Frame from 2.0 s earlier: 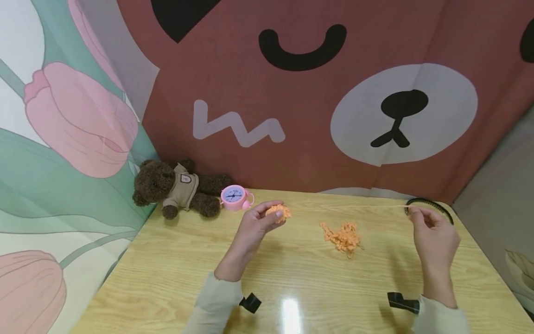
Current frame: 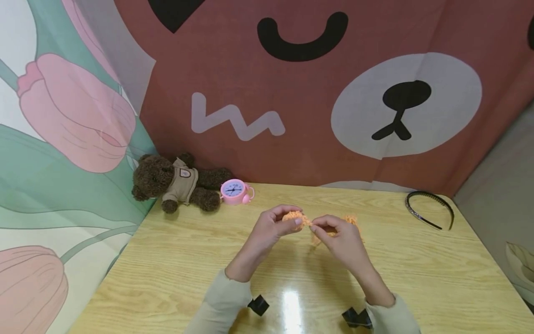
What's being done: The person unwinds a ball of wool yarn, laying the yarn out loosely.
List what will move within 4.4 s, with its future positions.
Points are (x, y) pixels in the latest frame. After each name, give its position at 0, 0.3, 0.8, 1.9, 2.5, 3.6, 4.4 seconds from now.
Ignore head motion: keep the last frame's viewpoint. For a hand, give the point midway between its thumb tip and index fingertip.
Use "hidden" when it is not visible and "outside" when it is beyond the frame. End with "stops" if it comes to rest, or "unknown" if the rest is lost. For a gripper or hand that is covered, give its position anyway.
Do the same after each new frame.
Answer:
orange yarn ball: (295, 219) (293, 216) (287, 211) (298, 220) (295, 216) (290, 212) (301, 223)
left hand: (304, 216) (302, 214) (295, 209) (307, 216) (303, 213) (296, 209) (310, 220)
right hand: (314, 226) (348, 208) (415, 201) (308, 231) (329, 217) (398, 199) (318, 225)

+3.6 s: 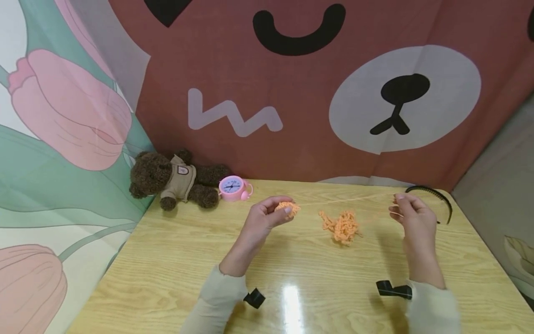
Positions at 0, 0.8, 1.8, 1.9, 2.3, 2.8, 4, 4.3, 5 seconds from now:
orange yarn ball: (288, 208) (299, 219) (287, 208) (289, 208) (295, 215) (298, 218) (286, 207) stops
left hand: (294, 205) (308, 216) (295, 206) (296, 206) (304, 213) (308, 216) (294, 204) stops
right hand: (397, 195) (316, 221) (409, 194) (401, 194) (325, 212) (316, 221) (410, 193) (425, 196) (392, 203)

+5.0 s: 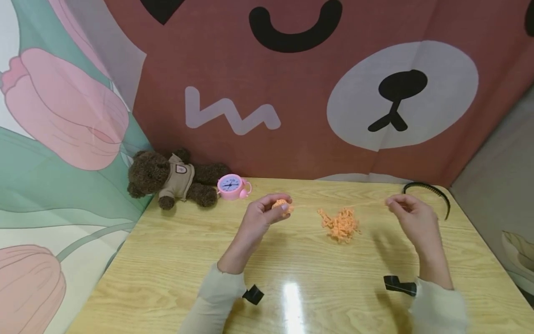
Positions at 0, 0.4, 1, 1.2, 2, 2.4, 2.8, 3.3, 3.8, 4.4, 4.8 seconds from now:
orange yarn ball: (283, 206) (286, 210) (290, 213) (289, 211) (285, 202) (279, 196) (273, 199) (269, 199) (267, 197) (289, 211) (294, 214)
left hand: (292, 202) (297, 207) (302, 210) (299, 209) (285, 196) (279, 194) (276, 199) (275, 192) (273, 190) (296, 206) (301, 209)
right hand: (391, 200) (342, 211) (315, 220) (340, 205) (382, 193) (382, 193) (379, 194) (392, 192) (440, 196) (337, 207) (308, 226)

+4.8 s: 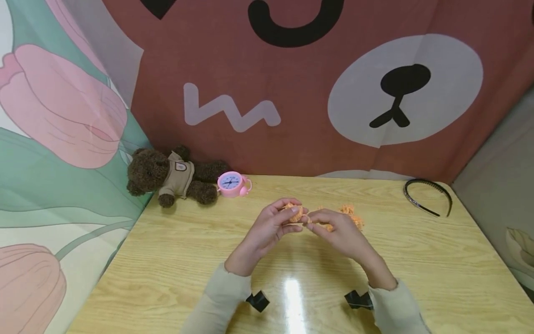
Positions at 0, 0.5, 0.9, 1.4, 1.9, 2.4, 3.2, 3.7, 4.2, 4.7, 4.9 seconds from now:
orange yarn ball: (295, 212) (284, 205) (280, 199) (281, 202) (294, 212) (294, 214) (283, 202) (278, 197) (280, 198) (297, 210) (296, 210)
left hand: (302, 207) (291, 198) (287, 197) (287, 194) (302, 205) (302, 205) (288, 197) (281, 193) (282, 195) (302, 204) (301, 205)
right hand: (309, 224) (365, 193) (417, 183) (390, 193) (312, 214) (324, 210) (366, 190) (415, 183) (391, 190) (309, 214) (312, 216)

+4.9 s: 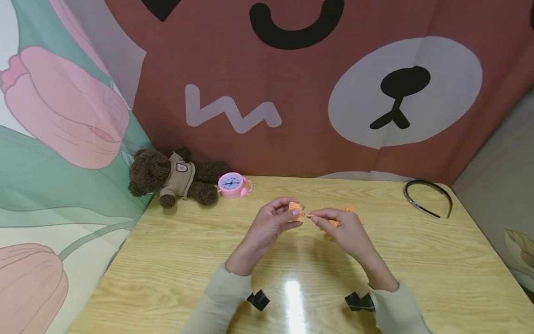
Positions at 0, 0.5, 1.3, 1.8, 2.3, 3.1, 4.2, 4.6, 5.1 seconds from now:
orange yarn ball: (296, 211) (285, 206) (278, 197) (288, 204) (296, 210) (286, 200) (272, 198) (281, 205) (286, 206)
left hand: (302, 206) (291, 201) (277, 195) (288, 198) (299, 211) (290, 200) (277, 191) (283, 198) (295, 201)
right hand: (313, 216) (361, 193) (438, 192) (408, 190) (308, 211) (390, 185) (414, 194) (332, 202) (293, 225)

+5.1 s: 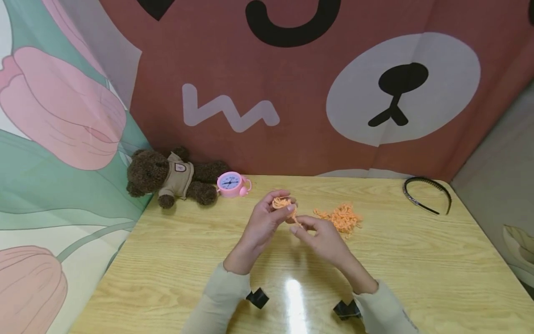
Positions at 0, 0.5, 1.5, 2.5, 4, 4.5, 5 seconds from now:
orange yarn ball: (285, 205) (281, 205) (276, 198) (289, 207) (282, 202) (283, 204) (295, 214)
left hand: (294, 200) (293, 202) (278, 192) (295, 204) (284, 198) (285, 197) (299, 208)
right hand: (292, 224) (351, 191) (472, 193) (347, 197) (449, 190) (409, 188) (303, 215)

